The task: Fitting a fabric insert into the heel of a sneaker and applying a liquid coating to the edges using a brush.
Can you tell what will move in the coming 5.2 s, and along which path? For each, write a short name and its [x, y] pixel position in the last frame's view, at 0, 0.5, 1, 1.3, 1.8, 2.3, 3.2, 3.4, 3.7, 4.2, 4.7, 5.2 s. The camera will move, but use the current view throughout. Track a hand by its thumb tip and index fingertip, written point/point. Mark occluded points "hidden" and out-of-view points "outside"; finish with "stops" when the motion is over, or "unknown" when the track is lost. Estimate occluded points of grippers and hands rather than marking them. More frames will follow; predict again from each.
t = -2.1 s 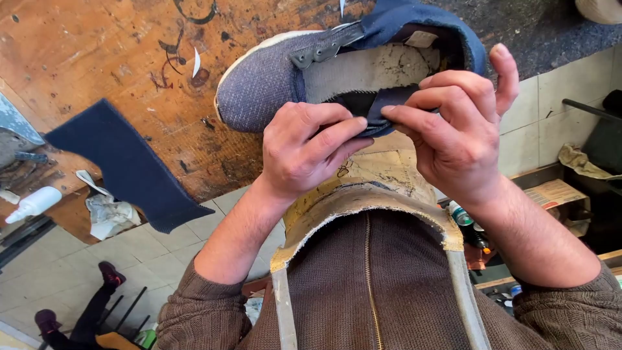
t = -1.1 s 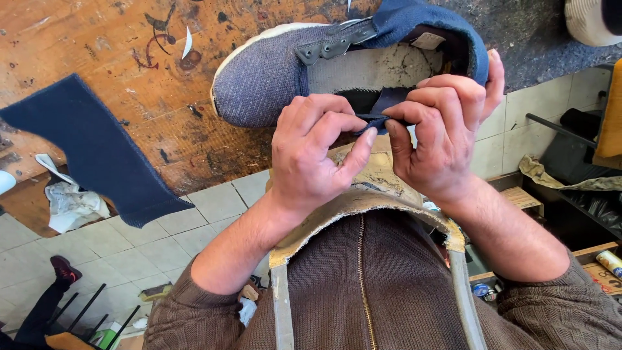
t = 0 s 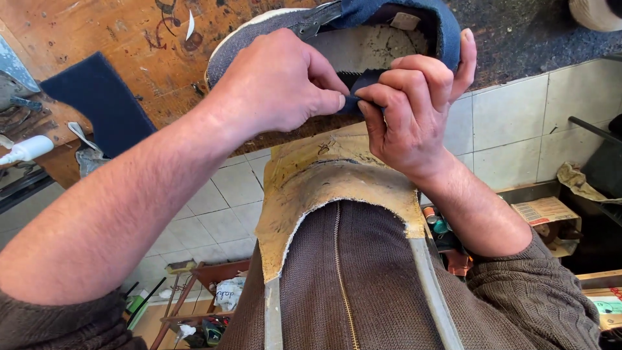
blue-grey knit sneaker with navy heel lining: [335, 53] [329, 51] [292, 57] [291, 54] [294, 51] [293, 52] [289, 48] [290, 49] [289, 47] [292, 51] [316, 56] [342, 53]
navy fabric heel insert: [435, 24] [429, 18] [369, 10] [354, 3] [357, 1] [347, 2] outside [350, 0] [349, 1] [361, 2] [432, 40] [443, 35]
left hand: [338, 100]/[346, 97] [336, 95]/[345, 94] [311, 104]/[307, 98] [303, 110]/[314, 110] [313, 106]/[323, 111] [309, 107]/[317, 110] [311, 98]/[315, 103] [317, 94]/[315, 103] [308, 98]/[316, 104] [308, 102]/[318, 101] [315, 112]/[316, 97] [382, 102]/[371, 98]
right hand: [363, 101]/[367, 93] [344, 87]/[361, 92] [348, 93]/[354, 102] [351, 91]/[355, 102] [342, 85]/[347, 83] [338, 87]/[336, 82] [335, 81]/[343, 78] [336, 78]/[346, 76] [335, 86]/[342, 76] [341, 82]/[357, 80] [423, 95]/[431, 81] [424, 88]/[388, 88]

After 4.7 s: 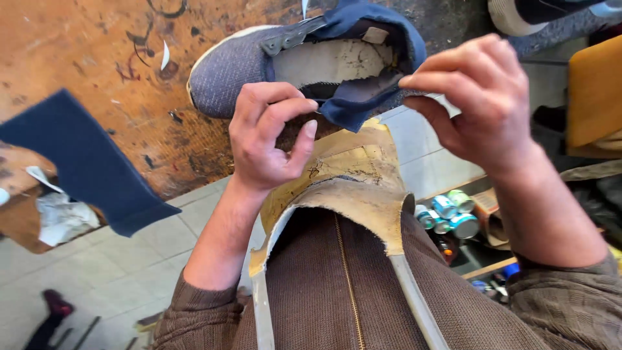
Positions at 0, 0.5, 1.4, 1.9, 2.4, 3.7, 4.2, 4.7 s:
blue-grey knit sneaker with navy heel lining: [306, 68] [325, 65] [350, 72] [359, 69] [348, 64] [327, 82] [299, 84] [294, 80]
navy fabric heel insert: [403, 47] [407, 44] [406, 68] [404, 75] [412, 58] [372, 87] [377, 84] [366, 75]
left hand: [311, 118]/[310, 104] [365, 105]/[354, 102] [384, 20]/[386, 9] [398, 16]/[400, 4] [377, 28]/outside [342, 5]/[343, 3] [349, 44]/[364, 8] [335, 54]/outside
right hand: [402, 93]/[407, 81] [397, 90]/[367, 93] [408, 45]/[415, 16] [416, 19]/[415, 11] [395, 42]/[420, 0] [375, 138]/[414, 35] [416, 101]/[421, 35] [378, 55]/[377, 30]

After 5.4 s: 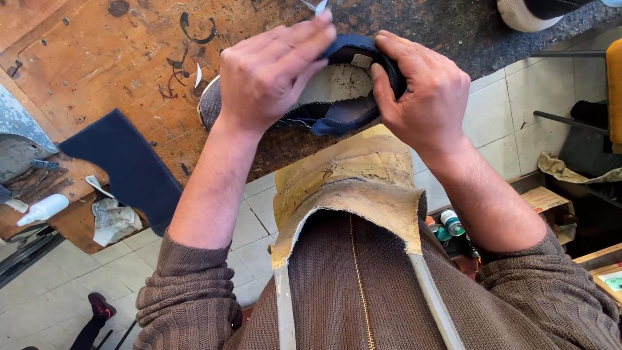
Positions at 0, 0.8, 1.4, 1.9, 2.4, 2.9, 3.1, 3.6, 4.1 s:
blue-grey knit sneaker with navy heel lining: [306, 89] [290, 92] [287, 92] [281, 91] [278, 88] stops
navy fabric heel insert: [374, 78] [337, 115] [353, 52] [337, 51] [324, 49] [323, 48] [319, 49] [316, 54] [323, 47]
left hand: [331, 55]/[335, 30] [297, 63]/[293, 50] [302, 124]/[306, 123] [301, 125]/[300, 131] [302, 124]/[300, 130] [297, 124]/[300, 129] [296, 124]/[294, 130] [297, 122]/[296, 128] [282, 135]/[297, 135]
right hand: [377, 64]/[378, 38] [309, 40]/[318, 57] [319, 117]/[318, 108] [325, 113]/[338, 112] [317, 109]/[330, 103] [324, 105]/[332, 100] [318, 110]/[328, 102] [305, 106]/[318, 107] [323, 102]/[335, 98]

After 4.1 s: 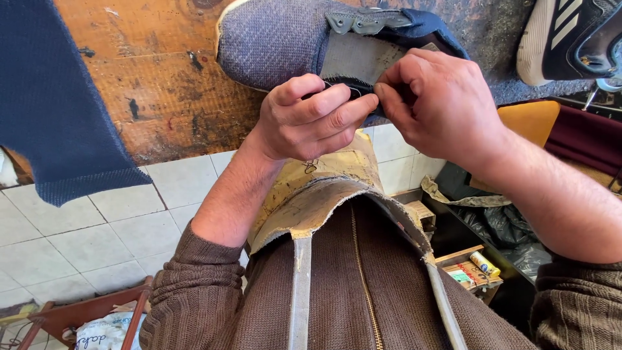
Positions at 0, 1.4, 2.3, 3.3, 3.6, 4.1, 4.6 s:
blue-grey knit sneaker with navy heel lining: [338, 51] [347, 53] [380, 46] [373, 52] [384, 48] [376, 47] outside
navy fabric heel insert: [432, 27] [418, 29] [424, 56] [427, 60] [442, 55] [425, 59] outside
left hand: [354, 115]/[357, 119] [373, 88]/[367, 82] [390, 36]/[393, 30] [381, 97]/[376, 88] [404, 89]/[412, 74] [380, 87]/[382, 95] outside
right hand: [378, 87]/[393, 88] [378, 98]/[388, 97] [433, 100]/[492, 22] [400, 109]/[466, 14] [422, 95]/[474, 17] [421, 90]/[458, 8] [268, 34]/outside

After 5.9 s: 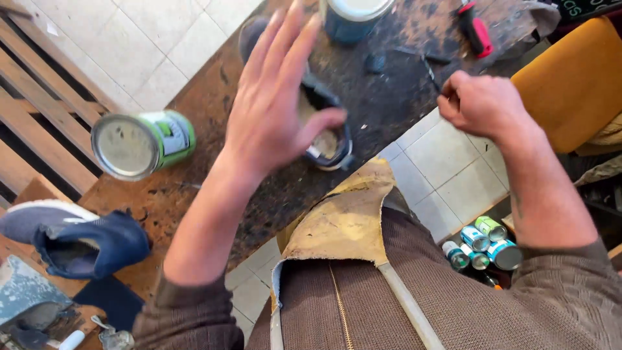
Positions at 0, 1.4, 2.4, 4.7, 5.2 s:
blue-grey sneaker with white stripes and worn heel: [303, 102] [303, 102] [273, 175] [254, 157] [286, 162]
thin paintbrush: [431, 74] [478, 91] [345, 165] hidden [407, 92]
left hand: [346, 117]/[313, 22] [342, 123]/[338, 92] [300, 199]/[281, 176] [290, 194]/[279, 167] [292, 188]/[292, 176]
right hand: [442, 98]/[455, 94] [462, 106]/[450, 98] [354, 215]/[336, 156] unknown

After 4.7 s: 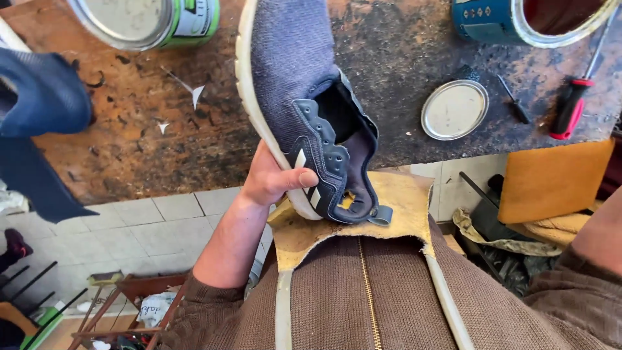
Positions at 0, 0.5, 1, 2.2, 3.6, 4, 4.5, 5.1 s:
blue-grey sneaker with white stripes and worn heel: [306, 112] [323, 116] [308, 118] [290, 139] stops
thin paintbrush: hidden [535, 153] [498, 175] [375, 175] [372, 176] [353, 190] [365, 182] [371, 175]
left hand: [319, 181]/[320, 132] [311, 153]/[313, 128] [298, 142]/[277, 152] [292, 140]/[289, 147] stops

